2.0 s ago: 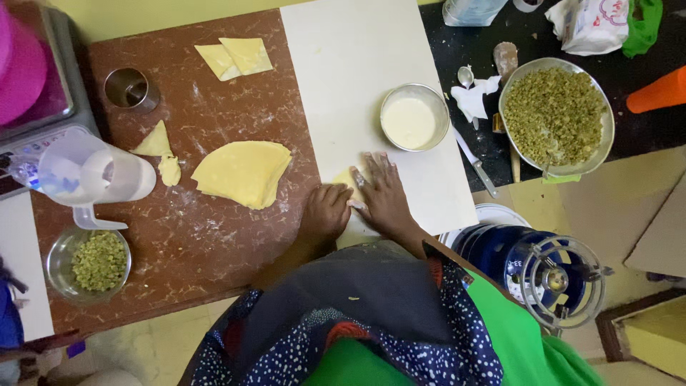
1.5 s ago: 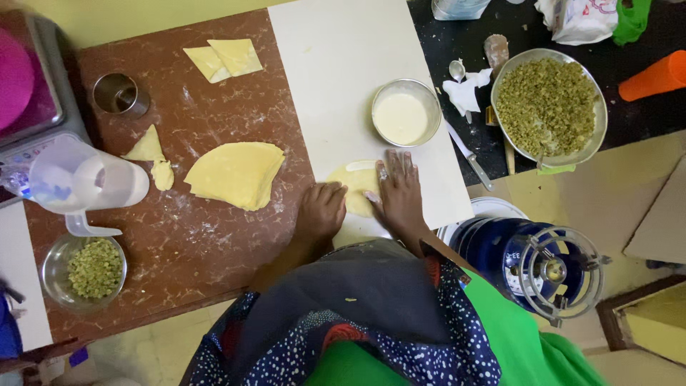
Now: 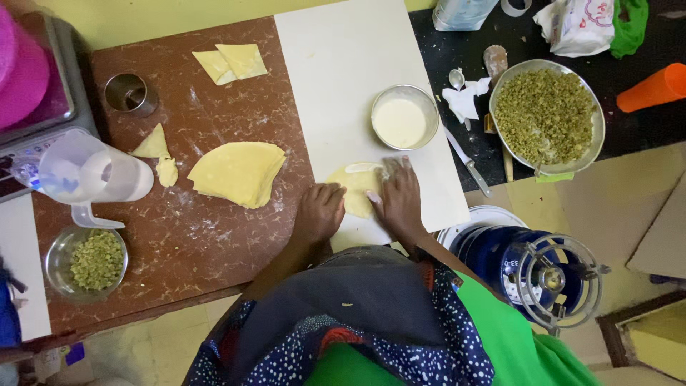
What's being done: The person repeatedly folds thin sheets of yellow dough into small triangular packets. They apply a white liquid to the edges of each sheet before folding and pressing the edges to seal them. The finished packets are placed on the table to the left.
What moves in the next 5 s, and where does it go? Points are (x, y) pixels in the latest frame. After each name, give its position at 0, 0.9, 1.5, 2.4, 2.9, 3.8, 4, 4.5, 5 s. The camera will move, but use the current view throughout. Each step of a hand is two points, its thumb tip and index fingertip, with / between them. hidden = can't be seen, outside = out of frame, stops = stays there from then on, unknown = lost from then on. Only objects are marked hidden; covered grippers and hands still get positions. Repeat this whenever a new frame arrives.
thin yellow dough sheet: (358, 187) (338, 181) (353, 187) stops
left hand: (342, 200)/(344, 189) (342, 201)/(342, 195) (342, 200)/(343, 194) (326, 201)/(318, 194) (334, 191)/(328, 188) (335, 186)/(336, 179) (338, 179)/(337, 172) stops
right hand: (364, 192)/(377, 169) (338, 200)/(338, 178) (358, 191)/(366, 163) (399, 151)/(408, 151) (339, 217)/(341, 179) (356, 187)/(360, 173) (358, 190)/(361, 177) (357, 192)/(359, 182) (354, 199)/(355, 187)

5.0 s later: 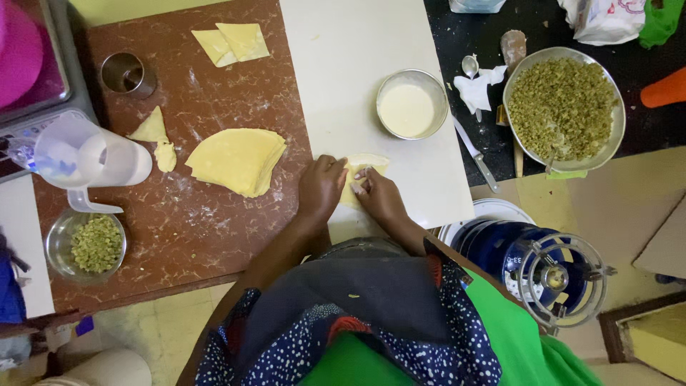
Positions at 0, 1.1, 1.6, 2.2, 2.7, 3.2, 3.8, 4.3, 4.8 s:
thin yellow dough sheet: (356, 177) (352, 185) (351, 187) (354, 185) (354, 189) (285, 59) stops
thin yellow dough sheet: hidden hidden hidden hidden hidden hidden (242, 160) (242, 160) (291, 159)
left hand: (345, 170)/(344, 161) (339, 164)/(342, 161) (344, 159)/(340, 160) (343, 156)/(338, 157) (342, 164)/(346, 160) (232, 30)/(236, 30) (200, 159)/(193, 152) (195, 160)/(192, 161) (304, 167)/(308, 159)
right hand: (356, 192)/(357, 178) (362, 188)/(360, 177) (360, 192)/(361, 181) (358, 218)/(365, 208) (380, 190)/(394, 194) (386, 190)/(400, 201) (375, 180)/(391, 190) (378, 182)/(393, 193) (381, 184)/(384, 183)

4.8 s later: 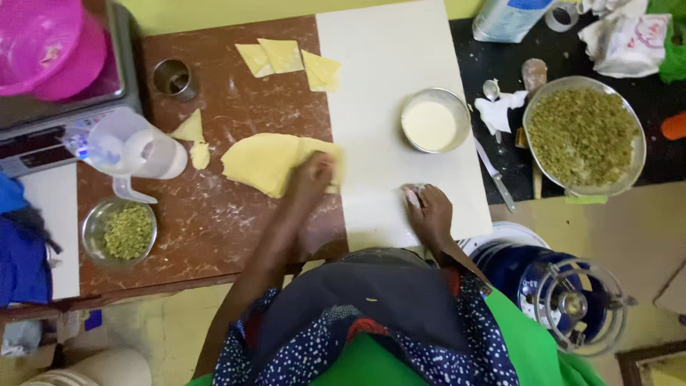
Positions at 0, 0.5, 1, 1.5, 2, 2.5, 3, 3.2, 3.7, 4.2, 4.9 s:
thin yellow dough sheet: (320, 161) (377, 181) (375, 182) (384, 181) (383, 187) (377, 187) (377, 183) (372, 183) (381, 190) stops
left hand: (333, 170)/(337, 163) (357, 182)/(361, 171) (358, 172)/(354, 170) (350, 176)/(354, 163) (368, 205)/(369, 200) (365, 197)/(366, 184) stops
right hand: (404, 191)/(407, 191) (400, 191)/(410, 188) (394, 192)/(401, 176) (430, 173)/(433, 165) (411, 147)/(430, 138) (384, 190)/(386, 174) (373, 198)/(389, 174) (367, 200)/(377, 171) (383, 198)/(399, 171) (386, 199)/(407, 170) (385, 194)/(406, 171)

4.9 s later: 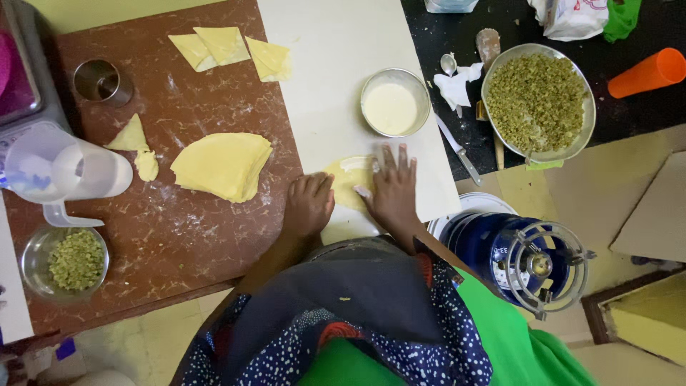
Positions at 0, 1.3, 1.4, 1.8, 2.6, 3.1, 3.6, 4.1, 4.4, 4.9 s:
left hand: (332, 192)/(332, 177) (332, 193)/(331, 179) (331, 191)/(331, 178) (330, 192)/(330, 179) (331, 191)/(331, 178) (326, 187)/(318, 173) (325, 187)/(319, 176) (322, 188)/(313, 178) (327, 184)/(318, 163) (337, 172)/(342, 163)
right hand: (352, 186)/(371, 159) (385, 173)/(402, 160) (391, 152)/(407, 131) (399, 139)/(405, 138) (389, 158)/(403, 135) (395, 148)/(404, 154) (387, 168)/(386, 165) (409, 129)/(413, 131) (364, 175)/(377, 152) (354, 185)/(359, 173)

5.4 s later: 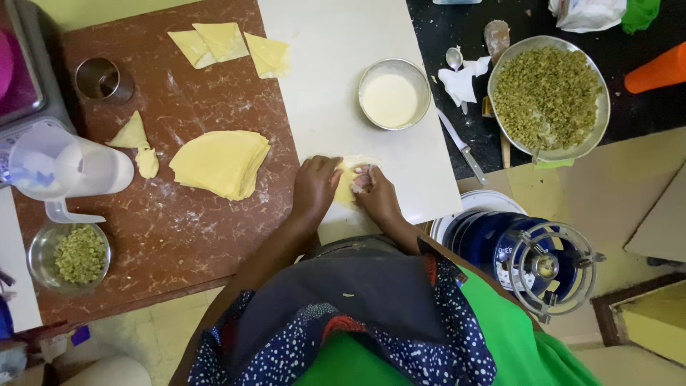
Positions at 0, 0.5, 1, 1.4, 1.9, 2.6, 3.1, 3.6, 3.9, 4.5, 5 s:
thin yellow dough sheet: (347, 180) (354, 184) (351, 185) (347, 187) (344, 186) (351, 189) (303, 130) (241, 84) stops
thin yellow dough sheet: hidden hidden hidden hidden hidden hidden hidden (233, 165) (232, 164) (259, 166) (341, 178)
left hand: (340, 172)/(339, 160) (341, 171)/(340, 162) (340, 170)/(337, 161) (335, 165)/(335, 163) (337, 159)/(333, 160) (337, 163)/(335, 159) (280, 120)/(289, 110) (187, 140)/(185, 141) (186, 160)/(179, 157) (273, 163)/(272, 152) (326, 195)/(326, 188)
right hand: (350, 190)/(361, 172) (369, 177)/(379, 172) (363, 178)/(370, 168) (355, 189)/(359, 178) (353, 194)/(357, 183) (370, 186)/(386, 192) (379, 185)/(388, 190) (377, 184)/(392, 183) (379, 179)/(386, 188) (379, 181)/(388, 186) (375, 183)/(387, 186)

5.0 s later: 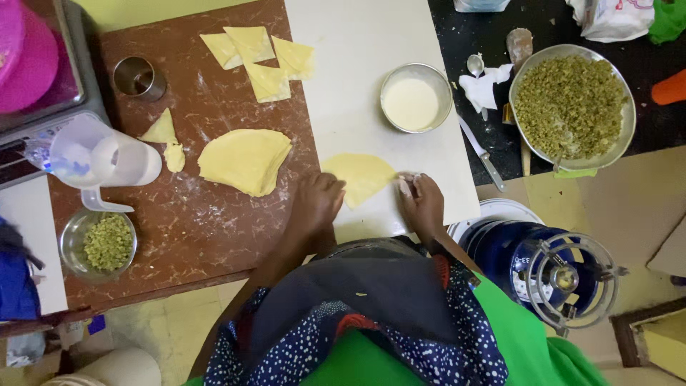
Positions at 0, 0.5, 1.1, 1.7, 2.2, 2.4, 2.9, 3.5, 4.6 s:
left hand: (343, 192)/(343, 185) (369, 214)/(365, 194) (354, 196)/(352, 186) (351, 195)/(352, 185) stops
right hand: (393, 181)/(404, 185) (397, 133)/(414, 121) (357, 196)/(365, 162) (352, 198)/(361, 163) (363, 195)/(381, 158) (373, 192)/(391, 161) (397, 130)/(419, 123) (378, 187)/(393, 171) (368, 186)/(382, 157)

